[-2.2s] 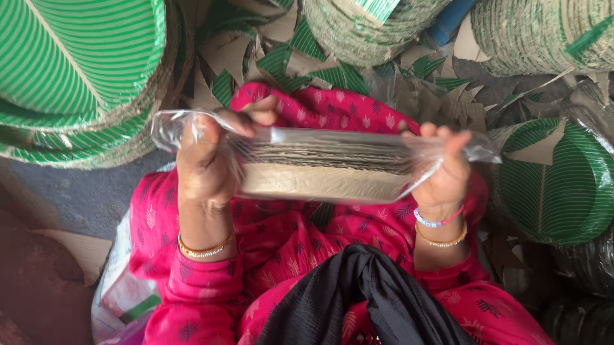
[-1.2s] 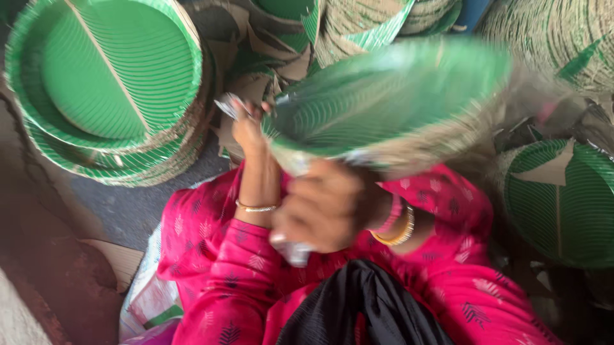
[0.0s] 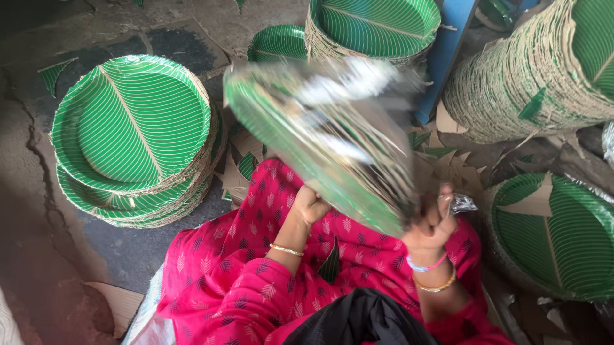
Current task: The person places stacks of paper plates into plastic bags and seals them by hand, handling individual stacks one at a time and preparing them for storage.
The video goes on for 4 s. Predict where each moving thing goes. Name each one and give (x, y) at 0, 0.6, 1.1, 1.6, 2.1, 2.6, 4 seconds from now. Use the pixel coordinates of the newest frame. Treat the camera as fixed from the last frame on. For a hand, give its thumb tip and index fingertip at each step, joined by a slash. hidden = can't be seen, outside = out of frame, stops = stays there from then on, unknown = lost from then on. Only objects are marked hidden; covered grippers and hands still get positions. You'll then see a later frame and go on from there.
stack of green paper plates in a clear plastic bag: (326, 144) (365, 227) (356, 165) (323, 193) (410, 91) (334, 74) outside
left hand: (324, 176)/(332, 171) (304, 128)/(313, 131) (290, 147)/(306, 138) (267, 190)/(274, 185) (248, 135)/(258, 138) (264, 20)/(273, 35) (184, 16)/(195, 5)
right hand: (454, 200)/(450, 198) (399, 127)/(389, 124) (418, 168)/(406, 154) (387, 240)/(395, 244) (407, 198)/(411, 211) (411, 55)/(416, 21) (398, 67)/(395, 76)

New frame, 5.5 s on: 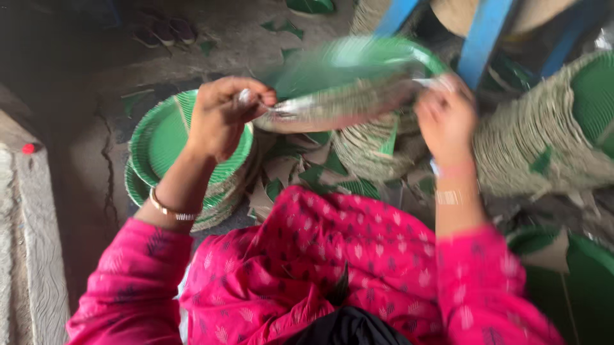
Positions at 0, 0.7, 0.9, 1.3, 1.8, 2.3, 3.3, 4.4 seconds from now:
stack of green paper plates in a clear plastic bag: (350, 86) (406, 90) (310, 180) (389, 95) (303, 222) (313, 194) (323, 195) (314, 205)
left hand: (253, 98)/(262, 95) (260, 81)/(265, 75) (295, 94)/(300, 96) (230, 78)/(231, 72) (286, 201)/(281, 205) (291, 266)/(305, 267) (269, 220)/(275, 183) (253, 164)/(261, 181)
right hand: (443, 87)/(446, 103) (432, 149)/(401, 133) (398, 135)/(399, 142) (363, 171)/(352, 185) (348, 173)/(349, 166) (365, 154)/(362, 159) (376, 155)/(369, 158) (398, 209)/(394, 211)

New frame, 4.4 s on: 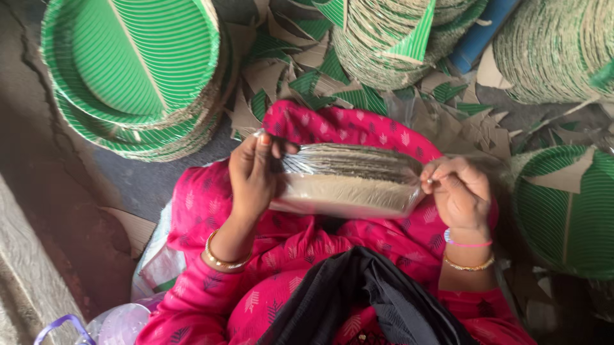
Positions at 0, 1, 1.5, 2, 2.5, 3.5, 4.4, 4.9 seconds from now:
stack of green paper plates in a clear plastic bag: (345, 180) (343, 194) (350, 122) (371, 92) (455, 36) (381, 70) outside (384, 155)
left hand: (264, 137)/(277, 155) (260, 136)/(273, 149) (175, 114)/(212, 115) (257, 40)/(263, 29) (241, 0)/(246, 16) outside (187, 51)/(204, 69) (315, 220)/(317, 219)
right hand: (447, 176)/(440, 178) (417, 214)/(418, 227) (437, 203)/(426, 206) (459, 113)/(452, 115) (400, 133)/(391, 103) (443, 42)/(445, 27) (465, 70)/(455, 82) (462, 118)/(452, 125)

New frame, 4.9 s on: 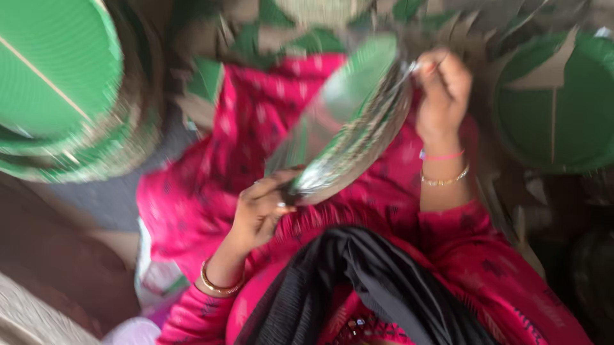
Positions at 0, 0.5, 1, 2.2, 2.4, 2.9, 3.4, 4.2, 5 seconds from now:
stack of green paper plates in a clear plastic bag: (347, 123) (333, 136) (318, 138) (339, 125) (336, 132) (332, 136) (342, 137) (326, 132) (317, 127)
left hand: (286, 210)/(290, 206) (300, 232)/(300, 242) (230, 180)/(244, 193) (335, 195)/(341, 205) (335, 197)/(341, 208) (334, 195)/(337, 206) (324, 190)/(330, 204) (335, 191)/(341, 205) (330, 187)/(338, 200)
right hand: (428, 62)/(419, 72) (395, 122)/(393, 121) (374, 101)/(368, 102) (404, 73)/(405, 69) (405, 85)/(402, 82) (397, 96)/(405, 99) (423, 98)/(416, 110) (396, 87)/(397, 78) (371, 87)/(369, 70)

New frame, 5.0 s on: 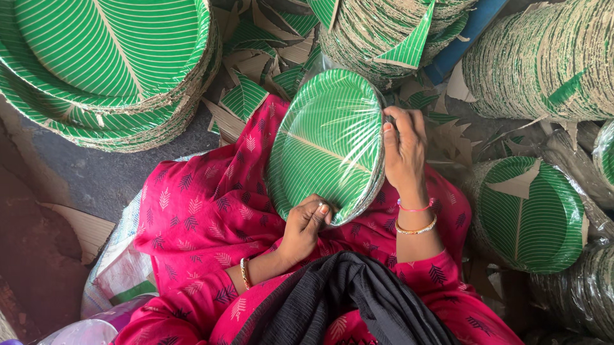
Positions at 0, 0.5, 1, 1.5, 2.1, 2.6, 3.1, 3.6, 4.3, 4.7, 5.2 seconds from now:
stack of green paper plates in a clear plastic bag: (328, 147) (328, 147) (335, 145) (332, 149) (311, 146) (316, 114) (339, 204) (365, 200) (344, 165) (339, 187) (345, 169)
left hand: (325, 205)/(327, 220) (327, 208)/(328, 223) (322, 205)/(325, 220) (218, 134)/(238, 141) (182, 100)/(204, 112) (184, 30)/(214, 54) (356, 193)/(369, 207) (299, 132)/(316, 155) (342, 80)/(351, 91) (368, 132)/(388, 122) (403, 237)/(398, 150)
right hand: (388, 124)/(387, 110) (384, 121)/(385, 121) (397, 111)/(400, 115) (383, 171)/(391, 119) (345, 182)/(374, 141) (306, 227)/(336, 210) (275, 259)/(255, 243) (291, 245)/(277, 209) (399, 245)/(390, 237) (355, 141)/(364, 137) (400, 127)/(403, 125)

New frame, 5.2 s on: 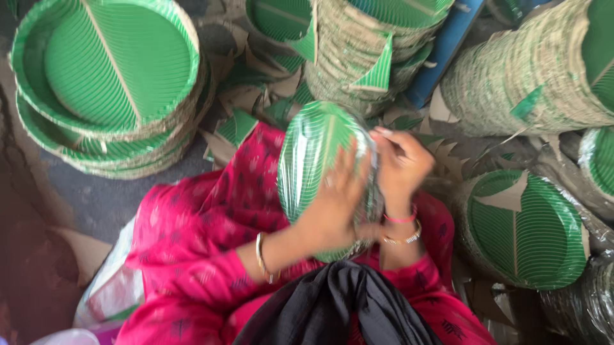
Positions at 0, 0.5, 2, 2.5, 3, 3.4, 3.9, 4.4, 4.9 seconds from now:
stack of green paper plates in a clear plastic bag: (326, 177) (377, 165) (318, 163) (308, 160) (301, 159) (301, 159) (305, 166) (304, 168) (313, 175)
left hand: (384, 237)/(368, 153) (315, 180)/(327, 134) (331, 198)/(342, 193) (335, 190)/(347, 178) (344, 180)/(342, 166) (347, 173)/(352, 131) (341, 175)/(331, 124) (337, 169)/(341, 134) (318, 155)/(322, 124)
right hand: (375, 137)/(376, 135) (420, 151)/(429, 153) (340, 208)/(342, 201) (345, 198)/(342, 193) (347, 179)/(344, 176) (346, 161)/(347, 153) (346, 169)/(336, 154) (343, 172)/(341, 160) (342, 178)/(342, 178)

